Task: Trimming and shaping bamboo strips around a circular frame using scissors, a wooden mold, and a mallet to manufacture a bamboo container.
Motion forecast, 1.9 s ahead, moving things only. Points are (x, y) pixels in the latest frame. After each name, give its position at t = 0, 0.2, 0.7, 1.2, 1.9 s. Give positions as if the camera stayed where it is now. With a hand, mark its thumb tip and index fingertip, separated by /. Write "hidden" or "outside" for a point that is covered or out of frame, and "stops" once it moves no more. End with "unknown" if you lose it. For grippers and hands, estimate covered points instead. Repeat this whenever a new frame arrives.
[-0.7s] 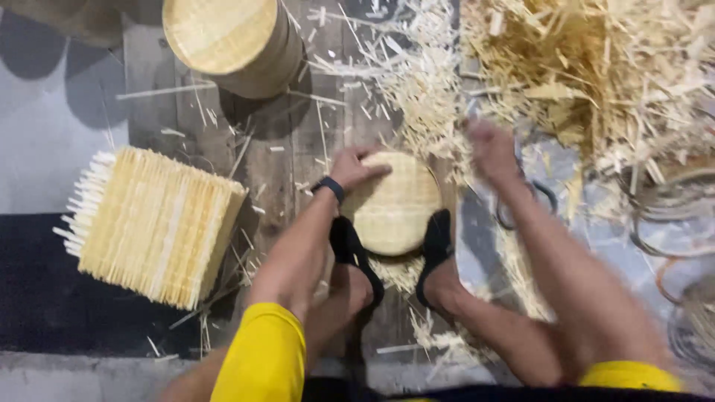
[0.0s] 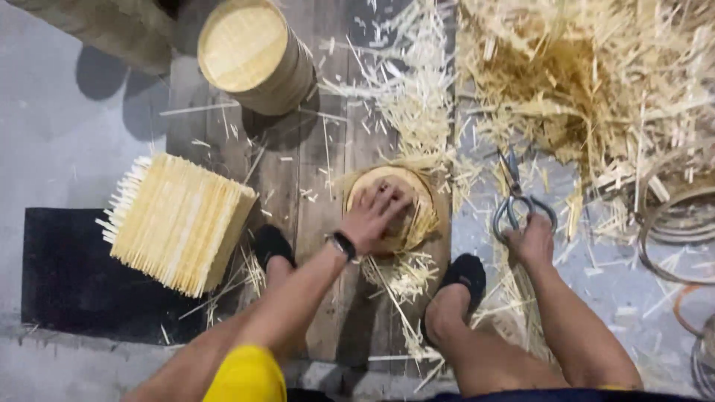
large metal scissors: (516, 194) (513, 189) (502, 203) (444, 209) (453, 206)
left hand: (394, 243)/(406, 197) (385, 235)/(406, 187) (404, 231)/(387, 182) (405, 227)/(390, 182) (417, 216)/(368, 188)
right hand: (506, 231)/(531, 218) (502, 233)/(539, 214) (500, 239)/(509, 228) (436, 235)/(453, 246) (467, 231)/(482, 226)

